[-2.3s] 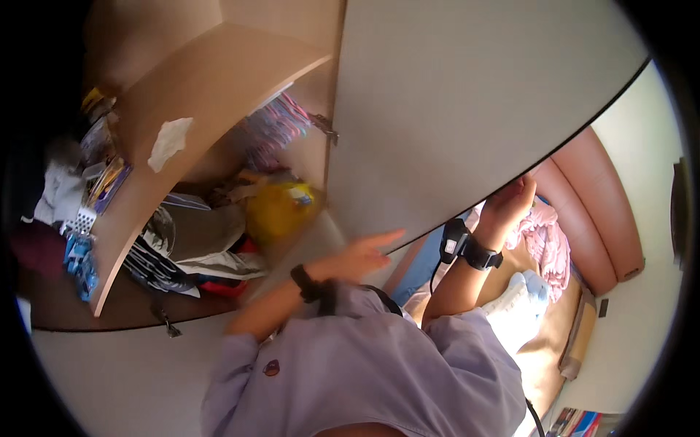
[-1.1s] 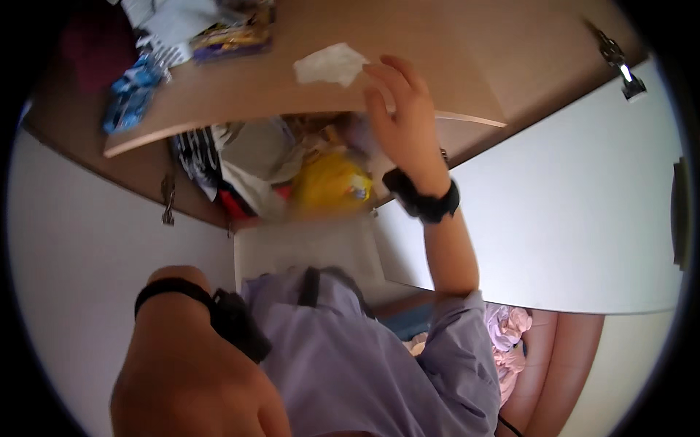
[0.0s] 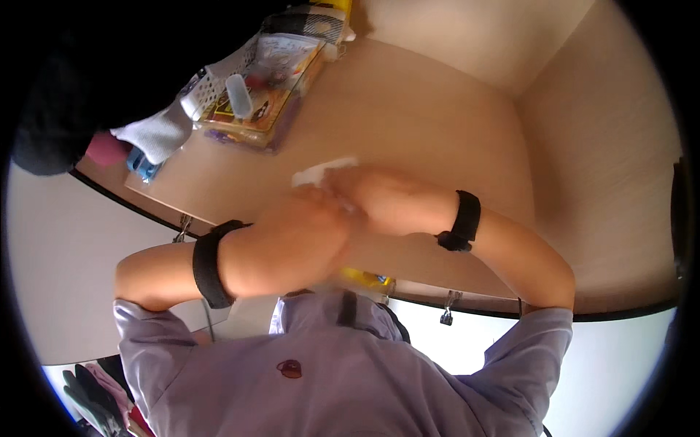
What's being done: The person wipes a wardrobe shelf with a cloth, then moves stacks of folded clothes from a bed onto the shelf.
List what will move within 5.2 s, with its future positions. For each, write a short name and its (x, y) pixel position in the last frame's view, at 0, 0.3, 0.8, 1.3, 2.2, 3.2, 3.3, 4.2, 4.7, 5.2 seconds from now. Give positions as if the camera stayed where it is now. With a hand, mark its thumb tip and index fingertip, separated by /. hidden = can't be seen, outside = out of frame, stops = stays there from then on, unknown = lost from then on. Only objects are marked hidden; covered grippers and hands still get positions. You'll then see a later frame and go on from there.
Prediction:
white cleaning wipe: (326, 176) (339, 147) (359, 66) (363, 45) (480, 86) (504, 189) (505, 198) (458, 266) (517, 209) (482, 225)
left hand: (339, 251)/(339, 231) (328, 199)/(326, 183) (353, 94)/(348, 90) (344, 69)/(341, 61) (455, 88)/(461, 81) (485, 177)/(502, 175) (484, 186)/(501, 187) (403, 254)/(425, 252) (494, 196)/(500, 199) (445, 216)/(448, 213)
right hand: (355, 216)/(331, 192) (362, 190)/(342, 167) (363, 84)/(360, 78) (359, 56)/(361, 56) (473, 88)/(469, 88) (501, 193)/(499, 195) (501, 205)/(500, 203) (423, 298)/(446, 260) (506, 211)/(503, 205) (449, 247)/(447, 236)

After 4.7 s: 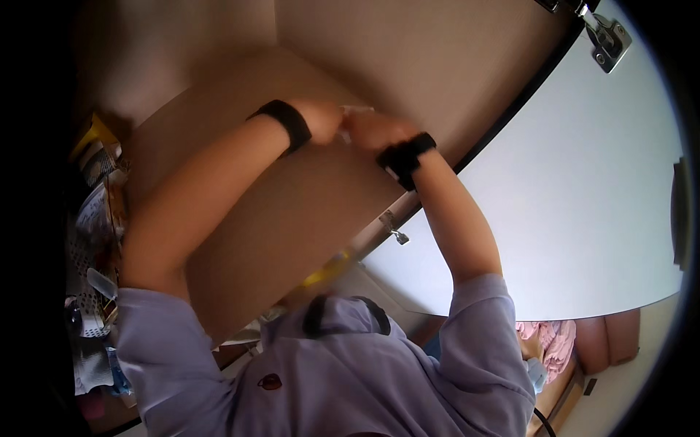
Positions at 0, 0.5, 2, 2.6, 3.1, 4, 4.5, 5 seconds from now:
white cleaning wipe: (352, 118) (329, 167) (287, 73) (263, 128) (273, 275) (266, 59) (233, 84) (219, 239)
left hand: (322, 132)/(332, 126) (293, 195)/(295, 189) (274, 86)/(288, 73) (245, 148)/(247, 144) (266, 274)/(263, 261) (240, 100)/(250, 82) (198, 132)/(202, 117) (231, 242)/(228, 223)
right hand: (345, 130)/(341, 126) (326, 208)/(318, 201) (299, 77)/(291, 73) (261, 141)/(258, 136) (305, 272)/(289, 268) (268, 69)/(259, 65) (241, 95)/(236, 92) (258, 250)/(250, 242)

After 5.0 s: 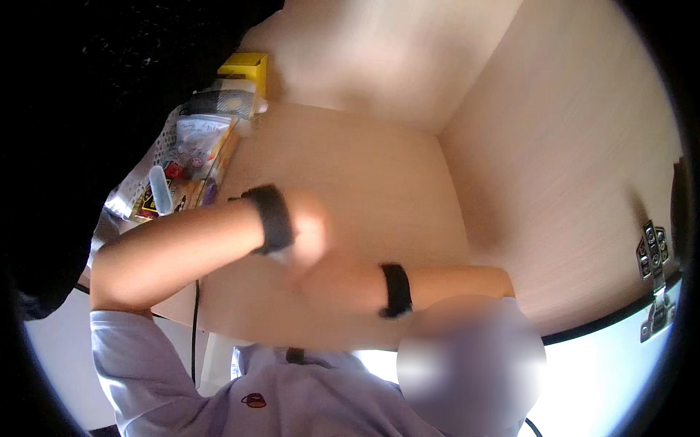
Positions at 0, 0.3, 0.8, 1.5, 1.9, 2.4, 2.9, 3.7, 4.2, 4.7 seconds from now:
white cleaning wipe: (287, 260) (276, 305) (375, 131) (278, 196) (299, 283) (302, 139) (256, 129) (266, 284) (147, 260) (155, 272)
left hand: (295, 272)/(301, 253) (292, 325)/(296, 300) (332, 160)/(339, 147) (287, 199)/(282, 193) (311, 339)/(300, 335) (252, 182)/(255, 178) (235, 172)/(245, 158) (275, 359)/(265, 307) (174, 319)/(141, 270) (184, 339)/(147, 285)
right hand: (310, 295)/(308, 283) (313, 336)/(306, 320) (376, 144)/(376, 139) (298, 212)/(297, 207) (312, 337)/(290, 319) (309, 142)/(305, 141) (274, 138)/(271, 136) (298, 326)/(271, 320) (166, 291)/(157, 288) (178, 301)/(157, 301)

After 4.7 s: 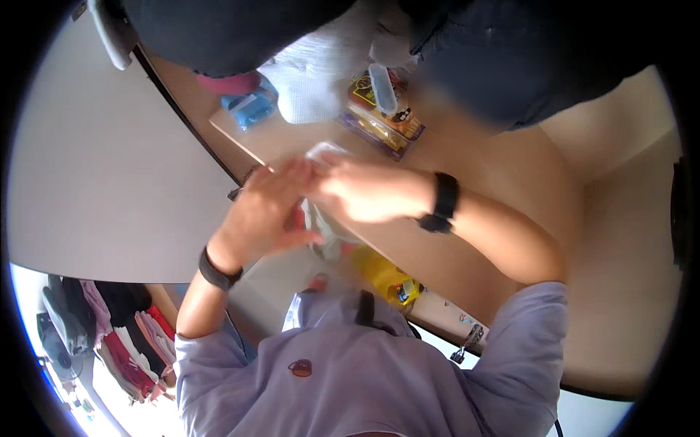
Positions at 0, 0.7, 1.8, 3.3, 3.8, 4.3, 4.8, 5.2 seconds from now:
white cleaning wipe: (325, 157) (426, 234) (501, 318) (488, 334) (474, 304) (511, 306) (509, 302) (416, 230)
left hand: (318, 237)/(314, 166) (370, 287)/(397, 240) (453, 340)/(488, 314) (487, 322)/(494, 314) (459, 289)/(479, 284) (491, 324)/(508, 314) (488, 325)/(506, 315) (387, 258)/(418, 236)
right hand: (336, 198)/(308, 187) (412, 288)/(394, 250) (469, 342)/(483, 324) (500, 346)/(503, 321) (474, 317)/(480, 298) (493, 323)/(512, 307) (491, 321)/(505, 306) (398, 259)/(417, 237)

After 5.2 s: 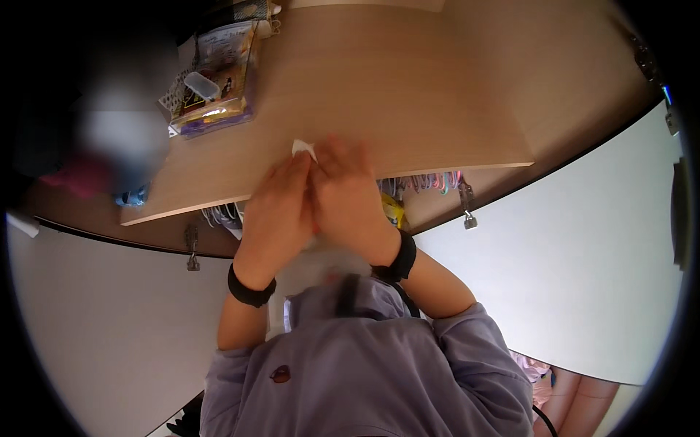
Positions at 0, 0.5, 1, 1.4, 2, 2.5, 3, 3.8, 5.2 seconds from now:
white cleaning wipe: (305, 153) (406, 197) (555, 391) (554, 363) (526, 380) hidden hidden (478, 270) hidden
white wardrobe door: (569, 268) (569, 268) (569, 268) (551, 264) (531, 293) (403, 181) (388, 206) (388, 206) (420, 158)
left hand: (303, 192)/(308, 154) (389, 218)/(409, 182) (504, 327)/(526, 316) (512, 354)/(528, 343) (473, 363)/(487, 346) (345, 298)/(351, 277) (370, 323)/(368, 322) (464, 281)/(462, 286) (309, 234)/(300, 223)
right hand: (316, 186)/(314, 157) (417, 217)/(419, 193) (564, 384)/(564, 380) (560, 357)/(561, 344) (524, 378)/(528, 364) (448, 338)/(440, 332) (477, 302)/(474, 295) (477, 265)/(475, 269) (398, 237)/(377, 239)

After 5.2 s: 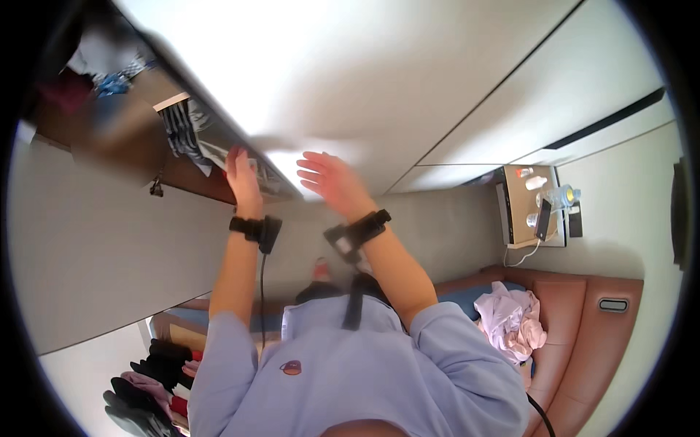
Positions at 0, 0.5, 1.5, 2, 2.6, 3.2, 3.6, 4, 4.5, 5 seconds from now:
white wardrobe door: (345, 71) (356, 77) (550, 289) (568, 273) (469, 213) hidden hidden hidden hidden hidden
stack of folded gray and black clothes: (133, 410) (133, 410) (133, 410) (133, 410) (133, 410) (133, 410) (133, 410) (133, 410) (147, 420) (146, 419)
left hand: (242, 152)/(240, 145) (226, 142)/(245, 134) (362, 305)/(374, 286) (332, 236)/(364, 225) (179, 234)/(191, 213) (182, 357)/(178, 348) (196, 420)/(192, 413) outside/(185, 435) (157, 431)/(168, 419) (158, 426)/(170, 419)
right hand: (327, 155)/(308, 159) (240, 177)/(216, 171) (452, 225)/(523, 241) (458, 205)/(510, 197) (154, 178)/(152, 170) (127, 338)/(130, 342) (146, 392)/(149, 393) (130, 408)/(134, 401) (134, 419)/(136, 405) (134, 413)/(129, 399)

